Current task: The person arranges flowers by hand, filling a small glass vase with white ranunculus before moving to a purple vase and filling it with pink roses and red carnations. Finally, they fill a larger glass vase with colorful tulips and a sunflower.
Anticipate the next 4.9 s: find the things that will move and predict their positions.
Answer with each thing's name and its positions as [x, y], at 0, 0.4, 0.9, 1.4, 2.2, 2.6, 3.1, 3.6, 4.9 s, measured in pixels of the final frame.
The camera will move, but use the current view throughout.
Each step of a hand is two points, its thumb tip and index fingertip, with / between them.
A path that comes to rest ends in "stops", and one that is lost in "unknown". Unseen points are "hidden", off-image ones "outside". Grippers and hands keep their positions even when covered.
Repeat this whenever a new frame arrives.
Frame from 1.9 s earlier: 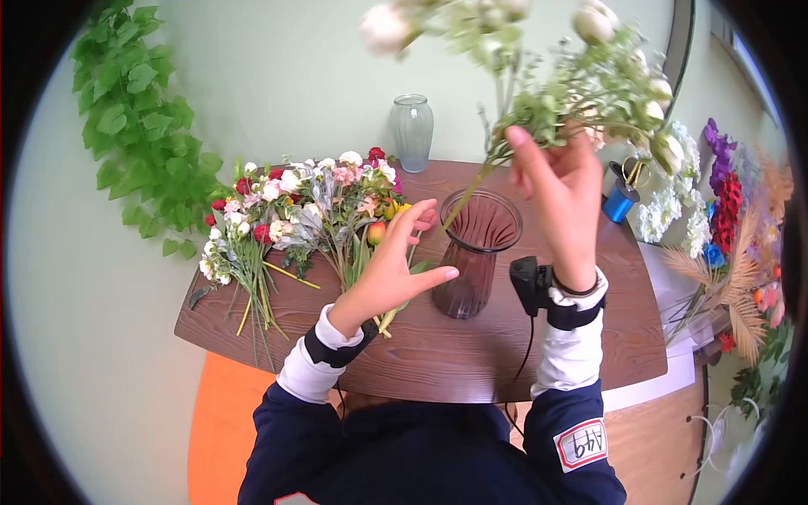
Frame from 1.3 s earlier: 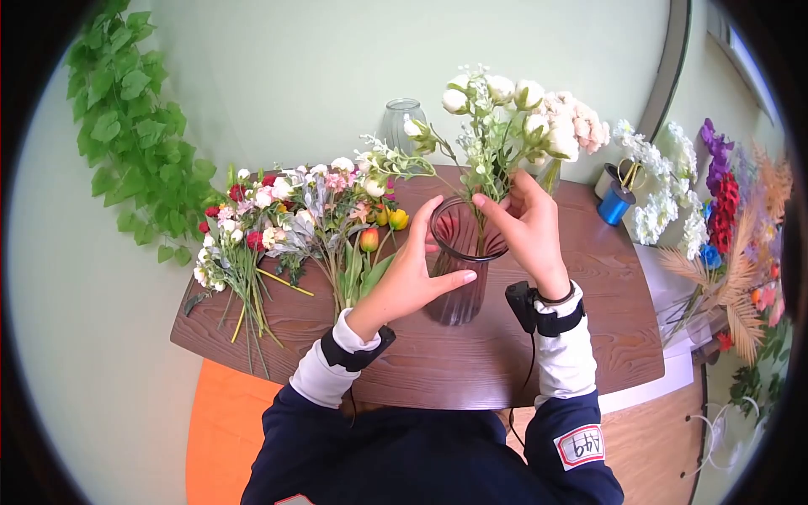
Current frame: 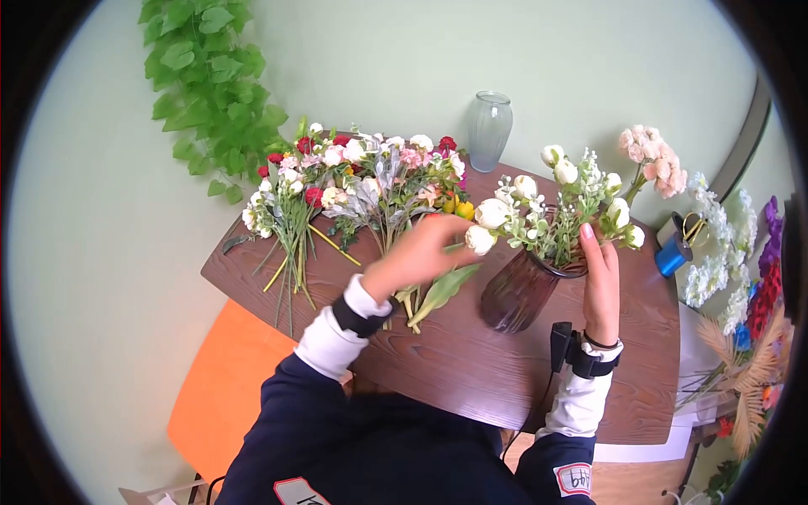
peach and yellow rose bunch: [376, 199] [376, 199] [376, 199] [376, 199] [376, 199] [378, 204] [383, 187] [371, 156] [350, 219]
pink rose bunch: [389, 162] [389, 162] [389, 162] [389, 162] [389, 162] [389, 162] [415, 155] [391, 111] [334, 144]
yellow carnation stem: hidden hidden [400, 122] [447, 98] hidden hidden hidden hidden [481, 201]
left hand: [475, 252]/[473, 225] [423, 184]/[429, 169] [384, 112]/[394, 109] [409, 199]/[426, 185] [409, 269]/[418, 257] [393, 249]/[372, 242] [389, 236]/[392, 225] [386, 223]/[387, 205] [355, 248]/[368, 232]
right hand: [588, 226]/[577, 216] [587, 233]/[580, 229] [585, 236]/[579, 237] [586, 234]/[579, 238] [587, 234]/[578, 238] [585, 234]/[578, 240] [586, 234]/[578, 240] [589, 241]/[586, 250] [394, 318]/[397, 315]

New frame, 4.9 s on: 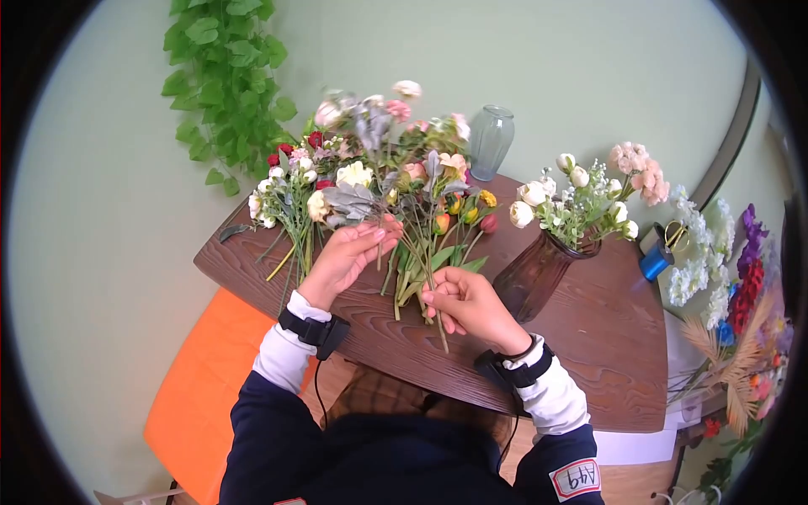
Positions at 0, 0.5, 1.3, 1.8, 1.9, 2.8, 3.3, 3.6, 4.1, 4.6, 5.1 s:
white ranunculus bunch: [574, 205] [574, 205] [574, 205] [574, 205] [574, 205] [627, 180] [643, 197] [650, 206] [654, 208] [636, 206] [614, 204]
peach and yellow rose bunch: [398, 192] [461, 166] [439, 132] [441, 88] [444, 94] [377, 85] [535, 127] [533, 149] [516, 164] [567, 195] [550, 175]
pink rose bunch: [379, 126] [353, 146] [391, 163] [414, 175] stops
left hand: [381, 232]/[391, 219] [367, 230]/[373, 217] [443, 219]/[448, 178] [488, 147]/[486, 108] [490, 151]/[488, 111] [471, 98]/[457, 68] [567, 175]/[562, 150] [560, 203]/[560, 199] [551, 215]/[540, 187] [582, 266]/[577, 235] [552, 218]/[549, 207]
right hand: [425, 297]/[425, 296] [466, 302]/[461, 296] [456, 288]/[456, 276] [613, 242]/[609, 248] [619, 244]/[614, 253] [661, 192]/[652, 189] [671, 204]/[663, 199] [676, 218]/[667, 213] [676, 230]/[667, 224] [635, 218]/[631, 215] [627, 217]/[619, 208]

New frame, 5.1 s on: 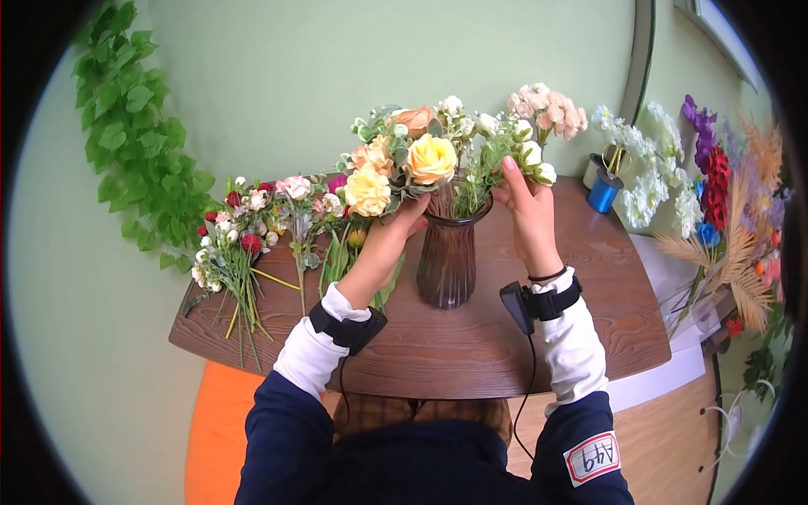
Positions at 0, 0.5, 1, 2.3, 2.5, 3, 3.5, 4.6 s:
white ranunculus bunch: [492, 154] [483, 148] [489, 160] [502, 169] stops
peach and yellow rose bunch: [398, 158] [400, 147] [403, 165] [420, 177] [420, 177] [420, 177] hidden [409, 163]
pink rose bunch: [307, 206] [307, 206] [307, 206] [289, 184] [276, 148] [236, 159] [340, 204] [675, 128]
purple ribbed glass vase: [448, 255] [448, 255] [448, 255] [443, 270] [445, 268] [426, 266] stops
left hand: [421, 197]/[423, 186] [416, 186]/[422, 183] [430, 211]/[436, 192] [302, 243]/[305, 245] [300, 229]/[298, 239] [306, 256]/[311, 236] [372, 277]/[380, 267] [435, 199]/[428, 177]
right hand: [508, 162]/[503, 156] [501, 157]/[493, 165] [500, 183]/[490, 166] [452, 237]/[460, 206] [450, 236]/[460, 211] [447, 287]/[465, 269] [378, 308]/[386, 249] [552, 143]/[554, 159]

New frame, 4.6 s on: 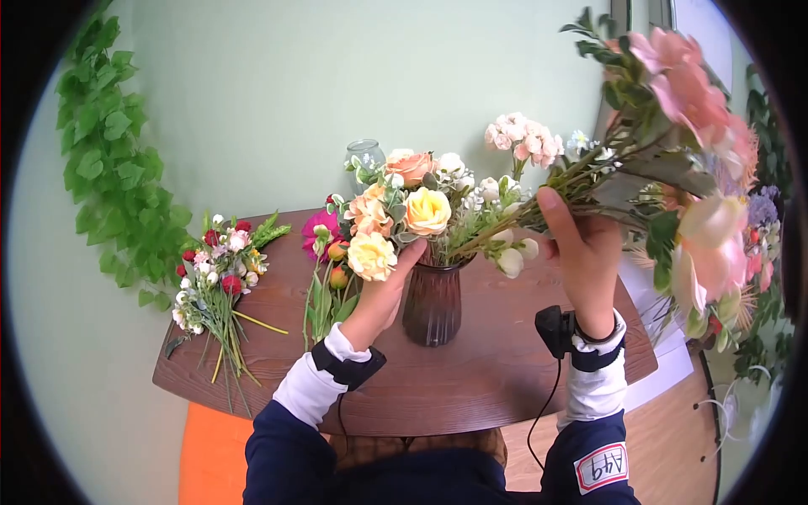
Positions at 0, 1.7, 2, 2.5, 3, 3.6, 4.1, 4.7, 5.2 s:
peach and yellow rose bunch: [394, 208] [500, 184] stops
pink rose bunch: [663, 170] [439, 216] [437, 221] [454, 226] [437, 232] [400, 188] [392, 193] [390, 195] [421, 167]
purple ribbed glass vase: [434, 300] [434, 300] [434, 300] [434, 300] [432, 293] [430, 284] [428, 303] [423, 301] [407, 303]
left hand: [421, 245]/[412, 220] [421, 270]/[422, 258] [388, 257]/[396, 244] [406, 277]/[411, 271] [344, 295]/[370, 276] [388, 240]/[383, 222] [374, 255]/[360, 233] [370, 249]/[366, 233] [387, 238]/[383, 215]
right hand: [544, 193]/[544, 207] [450, 250]/[455, 213] [448, 251]/[446, 224] [473, 296]/[490, 239] [447, 288]/[437, 262] [421, 258]/[431, 226] [416, 274]/[424, 241] [415, 266]/[419, 242] [424, 276]/[426, 257]

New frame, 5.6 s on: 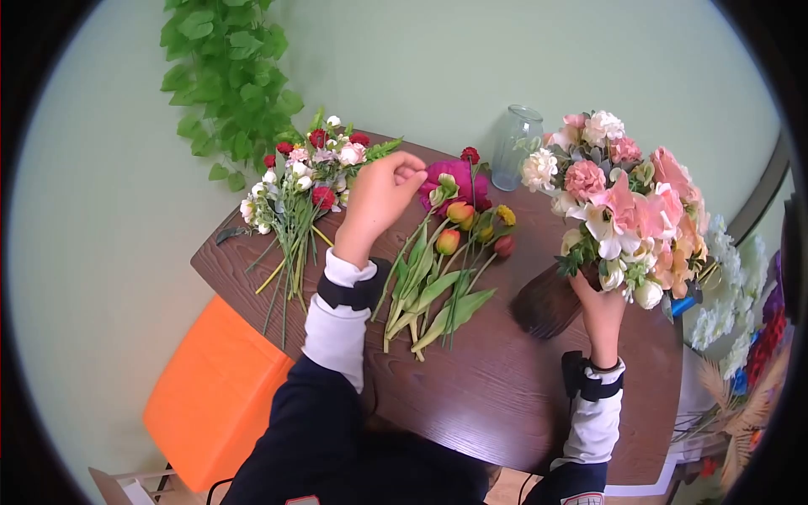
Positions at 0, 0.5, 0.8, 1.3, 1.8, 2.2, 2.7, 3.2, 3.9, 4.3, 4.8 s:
purple ribbed glass vase: [550, 303] [558, 303] [560, 306] [562, 306] [562, 307] [567, 309] [570, 310] [571, 307] [571, 307] [569, 307] [564, 308]
red carnation stem: hidden hidden hidden hidden [503, 191] [473, 227] [480, 222] [600, 147] [550, 206] [581, 204] [583, 239]
pale green flower stem: [429, 215] [439, 215] [444, 227] [551, 269] stops
left hand: [424, 180]/[420, 172] [406, 242]/[403, 244] [401, 245]/[400, 237] [468, 271]/[455, 264] [493, 247]/[497, 244] [545, 274]/[559, 266] [564, 239]/[581, 226] [613, 238]/[621, 227] [589, 233]/[580, 202] [609, 239]/[604, 228] [597, 258]/[592, 232]
right hand: [573, 271]/[583, 260] [574, 267]/[593, 249] [574, 269]/[592, 251] [573, 270]/[592, 251] [572, 272]/[592, 252] [577, 270]/[596, 254] [577, 272]/[597, 253] [577, 271]/[602, 249] stops

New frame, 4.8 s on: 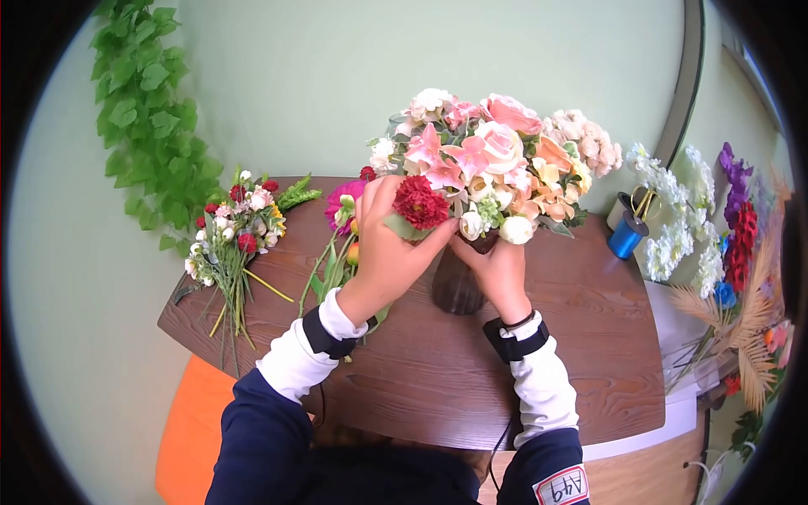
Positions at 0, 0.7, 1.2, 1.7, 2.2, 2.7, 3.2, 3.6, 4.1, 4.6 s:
yellow carnation stem: hidden hidden hidden hidden [375, 191] [303, 234] [268, 262] [272, 277] [300, 312] [363, 140]
left hand: [445, 219]/[429, 197] [438, 218]/[425, 185] [346, 266]/[348, 257] [383, 273]/[377, 267] [382, 242]/[381, 235] [359, 248]/[361, 236] [335, 239]/[330, 226] [364, 249]/[354, 232] [386, 260]/[381, 245] [449, 196]/[456, 183]

